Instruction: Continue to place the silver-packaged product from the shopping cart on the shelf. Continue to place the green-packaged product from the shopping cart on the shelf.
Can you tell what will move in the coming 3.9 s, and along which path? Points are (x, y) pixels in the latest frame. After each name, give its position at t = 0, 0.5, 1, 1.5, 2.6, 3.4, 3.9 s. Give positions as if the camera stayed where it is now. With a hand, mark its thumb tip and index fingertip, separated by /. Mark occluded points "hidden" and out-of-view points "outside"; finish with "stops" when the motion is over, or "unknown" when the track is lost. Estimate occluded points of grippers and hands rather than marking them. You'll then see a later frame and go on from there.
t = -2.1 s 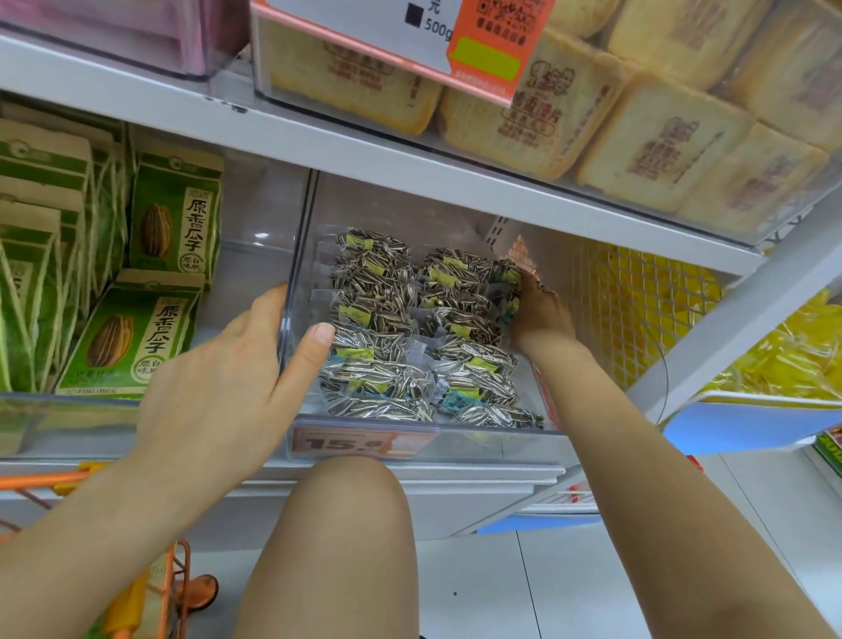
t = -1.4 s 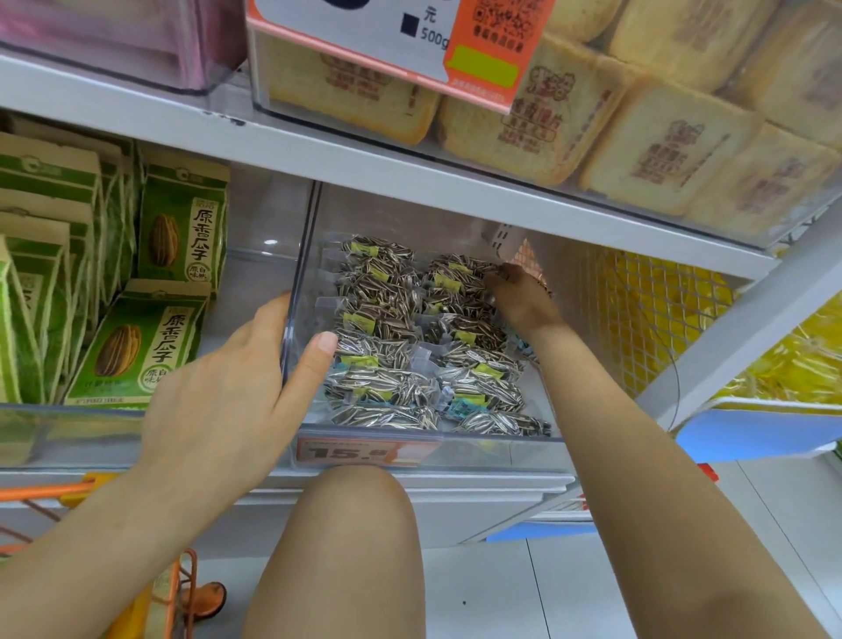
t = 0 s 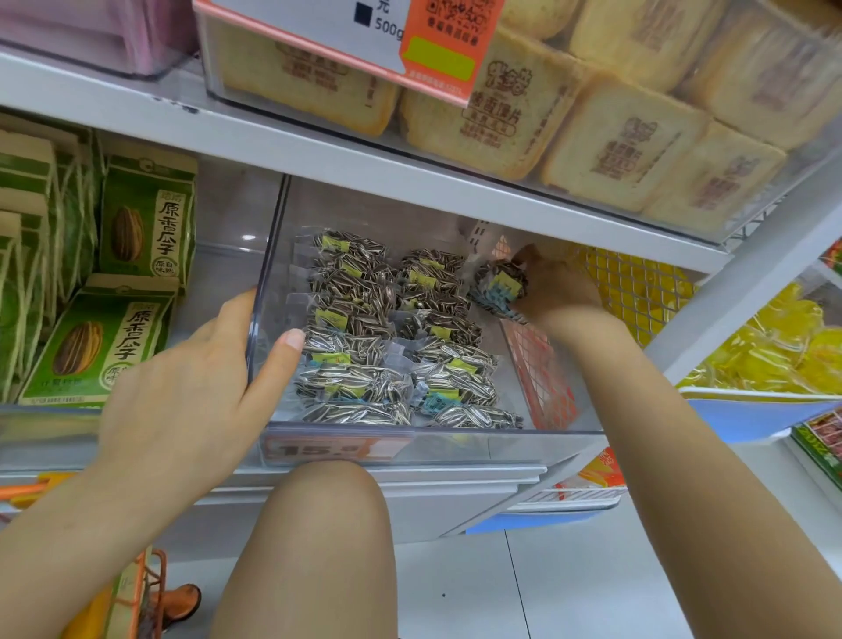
left hand: (293, 329)/(262, 298) (296, 330)/(263, 305) (295, 339)/(266, 290) outside outside unknown
right hand: (523, 298)/(519, 264) (520, 306)/(494, 270) (510, 304)/(487, 288) outside outside outside outside

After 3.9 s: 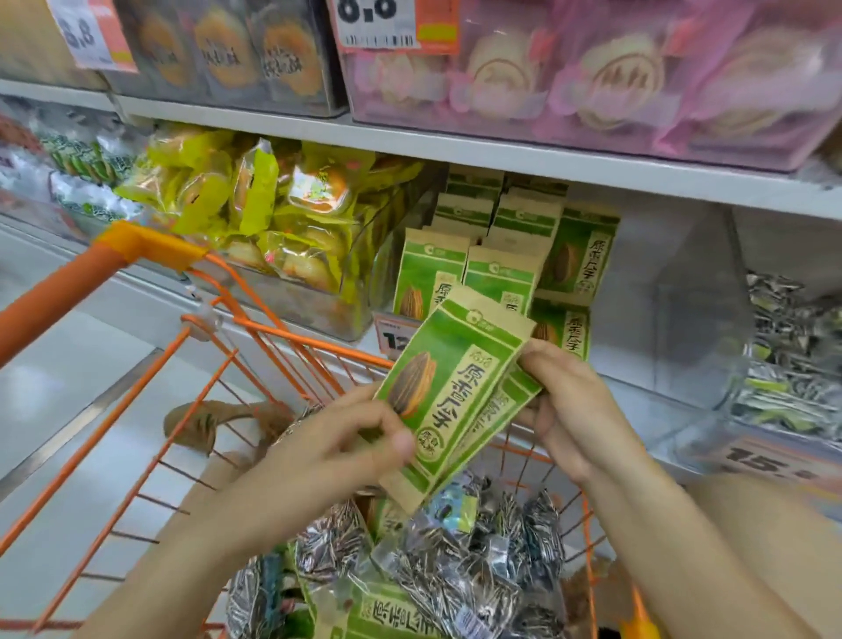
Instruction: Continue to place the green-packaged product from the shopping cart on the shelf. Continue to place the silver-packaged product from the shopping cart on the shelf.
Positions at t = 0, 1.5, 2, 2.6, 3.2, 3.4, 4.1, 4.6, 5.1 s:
green sunflower seed pouch: (497, 408) (567, 334) (565, 324) (584, 287) (592, 266) (594, 252) (587, 256) (588, 249) (582, 272)
green sunflower seed pouches: (560, 325) (560, 325) (576, 272) hidden hidden hidden hidden hidden hidden
left hand: (425, 454)/(401, 465) (470, 305)/(436, 275) (470, 309)/(446, 296) (466, 317)/(449, 320) (465, 319)/(448, 323) (463, 319)/(447, 324) (462, 322)/(447, 324) (463, 321)/(447, 328) (444, 305)/(444, 291)
right hand: (512, 349)/(488, 346) (558, 311)/(563, 318) (553, 322)/(564, 321) (569, 284)/(574, 276) (580, 267)/(611, 250) (583, 258)/(618, 234) (574, 263)/(598, 259) (575, 282)/(586, 273) (586, 277)/(596, 260)

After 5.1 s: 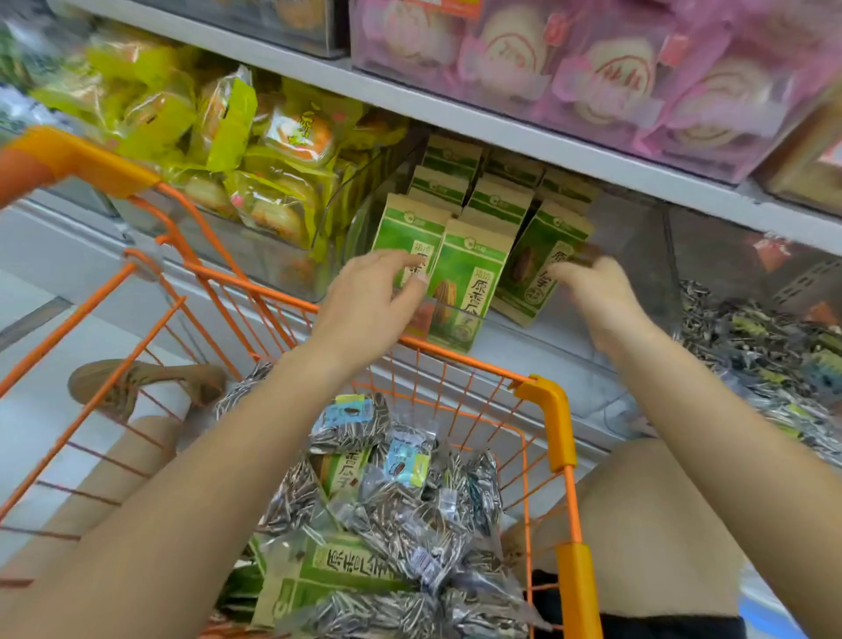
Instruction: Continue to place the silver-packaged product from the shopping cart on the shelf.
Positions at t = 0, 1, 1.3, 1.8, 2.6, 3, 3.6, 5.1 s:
silver sunflower seed packet: (410, 538) (381, 475) (397, 387) (468, 319) (494, 288) (588, 274) outside outside
silver sunflower seed packet: (292, 498) (292, 498) (283, 506) (307, 342) (439, 314) (534, 290) outside outside
left hand: (424, 272)/(420, 261) (228, 506)/(299, 419) (262, 532)/(295, 440) (286, 372)/(307, 308) (455, 338)/(433, 275) (545, 297)/(474, 250) (719, 344)/(657, 280) (697, 355)/(656, 287)
right hand: (547, 265)/(555, 251) (368, 485)/(361, 442) (423, 364)/(383, 367) (471, 326)/(463, 314) (480, 305)/(453, 300) (557, 319)/(549, 294) outside outside

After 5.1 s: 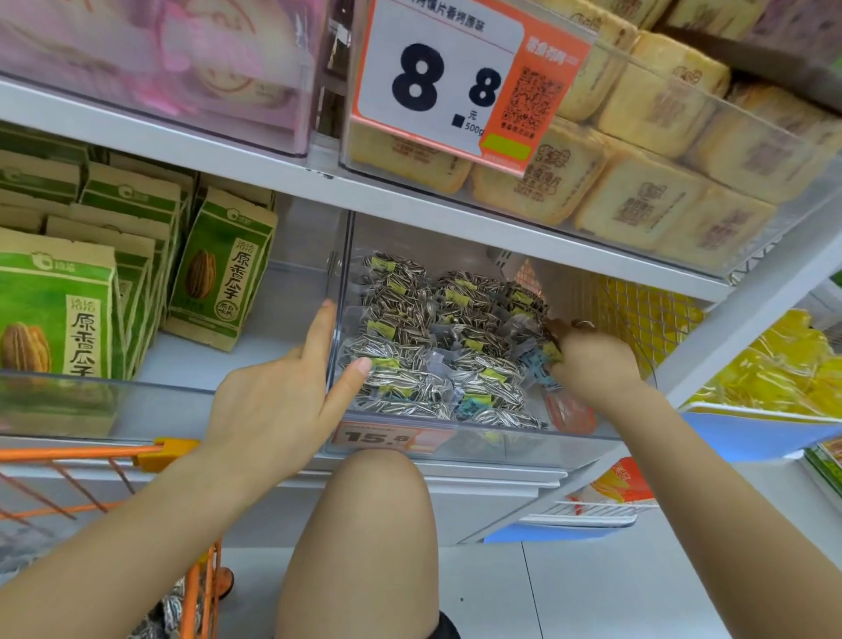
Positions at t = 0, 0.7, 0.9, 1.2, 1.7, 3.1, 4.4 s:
silver sunflower seed packet: outside outside outside outside outside outside (25, 475)
silver sunflower seed packet: hidden hidden hidden hidden outside outside (113, 521)
left hand: (362, 354)/(324, 279) (364, 354)/(324, 285) (370, 369)/(332, 292) (260, 395)/(257, 293) outside outside outside
right hand: (558, 356)/(547, 318) (554, 359)/(527, 321) (562, 372)/(529, 304) (442, 366)/(422, 326) outside outside (19, 546)/(118, 343)

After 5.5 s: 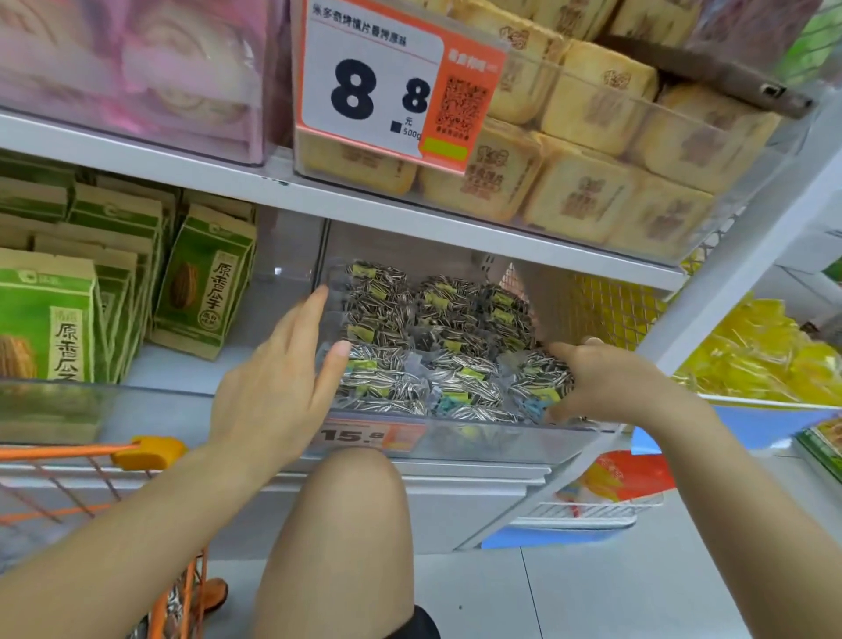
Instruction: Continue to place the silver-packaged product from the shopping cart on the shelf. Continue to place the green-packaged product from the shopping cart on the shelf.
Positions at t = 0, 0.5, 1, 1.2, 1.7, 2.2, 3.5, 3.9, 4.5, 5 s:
silver sunflower seed packet: (539, 382) (542, 391) (547, 393) (548, 385) (534, 392) (533, 394) (529, 397) (533, 401) hidden hidden
left hand: (349, 337)/(324, 284) (343, 342)/(325, 286) (341, 341)/(327, 287) (340, 341)/(325, 286) (339, 342)/(325, 286) (338, 342)/(324, 287) (335, 345)/(323, 287) (336, 347)/(323, 289) (239, 367)/(255, 319) outside
right hand: (542, 415)/(542, 342) (541, 410)/(535, 358) (544, 405)/(551, 361) (550, 393)/(561, 360) (532, 391)/(544, 367) (533, 396)/(562, 395) (535, 416)/(527, 383) (518, 380)/(538, 404) (390, 364)/(420, 406) outside

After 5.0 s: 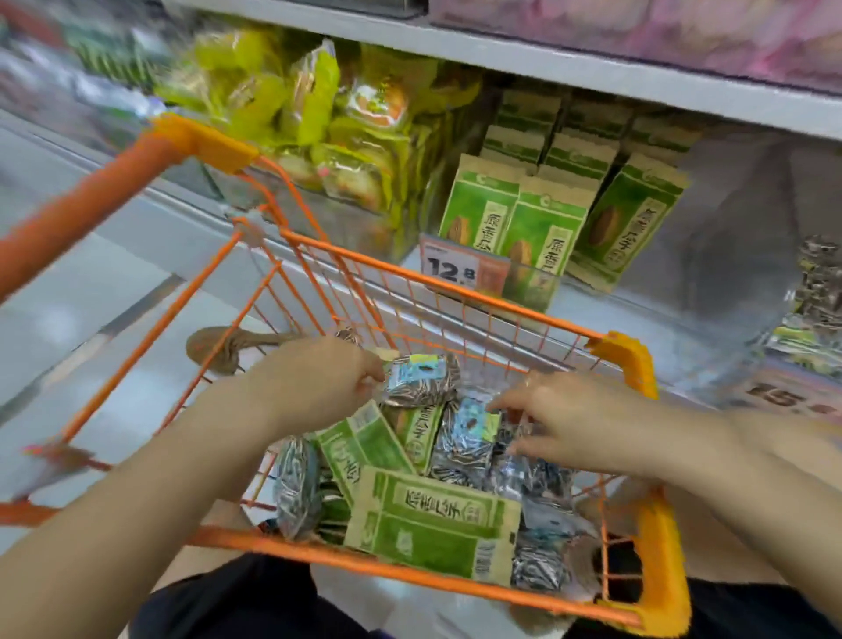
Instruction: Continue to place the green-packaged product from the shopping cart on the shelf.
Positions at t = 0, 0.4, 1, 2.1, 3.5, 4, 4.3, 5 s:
green sunflower seed pouch: (433, 524) (442, 532) (446, 345) (458, 346) (466, 332) (520, 288) (664, 246) (616, 246)
green sunflower seed pouch: (360, 448) (360, 448) (360, 448) (372, 484) (519, 269) (636, 218) (615, 258) (672, 199)
left hand: (382, 375)/(392, 369) (391, 395)/(389, 366) (377, 301)/(384, 320) (346, 406)/(348, 391) (453, 360)/(460, 326) (548, 237)/(530, 171) (538, 248)/(501, 205) (524, 277)/(495, 253)
right hand: (493, 440)/(472, 396) (450, 533)/(452, 483) (445, 364)/(450, 338) (455, 338)/(469, 341) (474, 326)/(472, 289) (522, 267)/(522, 250) (675, 220)/(651, 233) (604, 242)/(628, 234)

